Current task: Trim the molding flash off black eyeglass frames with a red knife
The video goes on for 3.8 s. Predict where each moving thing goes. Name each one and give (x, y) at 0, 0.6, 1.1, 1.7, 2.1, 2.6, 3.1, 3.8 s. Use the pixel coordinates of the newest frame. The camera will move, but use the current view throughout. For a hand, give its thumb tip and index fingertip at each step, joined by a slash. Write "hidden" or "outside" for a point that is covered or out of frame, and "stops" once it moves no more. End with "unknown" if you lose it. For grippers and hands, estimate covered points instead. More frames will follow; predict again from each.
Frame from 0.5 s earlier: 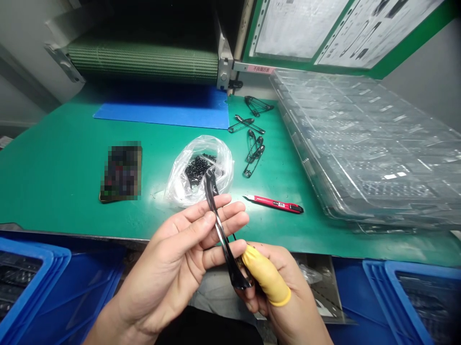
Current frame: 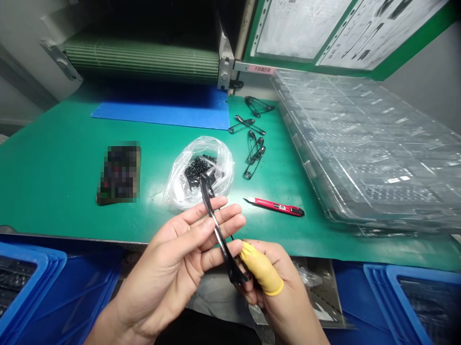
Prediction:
smartphone in a brownish case: (120, 174) (120, 174) (120, 174) (120, 174) (120, 174) (120, 174) (120, 174) (48, 165)
black safety-pin-shaped eyeglass part: (220, 233) (211, 231) (203, 234) (209, 234) (199, 231) outside outside outside
black safety-pin-shaped eyeglass part: (224, 235) (216, 231) (209, 236) (214, 235) (204, 231) outside outside outside
left hand: (216, 220)/(224, 198) (195, 202)/(213, 185) (202, 216)/(219, 196) (211, 215)/(219, 198) (205, 216)/(214, 198) outside outside outside
right hand: (237, 249)/(237, 282) (243, 241)/(229, 272) (236, 259)/(226, 301) (236, 253)/(222, 301) (238, 249)/(225, 284) (120, 224)/(120, 197) (108, 158)/(119, 142) (116, 156)/(120, 151)

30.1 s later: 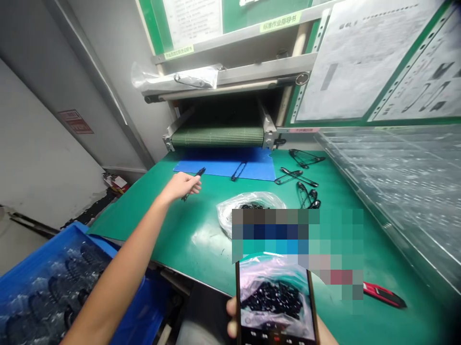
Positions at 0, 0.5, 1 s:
black safety-pin-shaped eyeglass part: (193, 184) (194, 183) (230, 190)
black safety-pin-shaped eyeglass part: (190, 187) (196, 200) (196, 200)
left hand: (203, 180)/(202, 187) (202, 172)/(201, 183) (232, 183)/(229, 204)

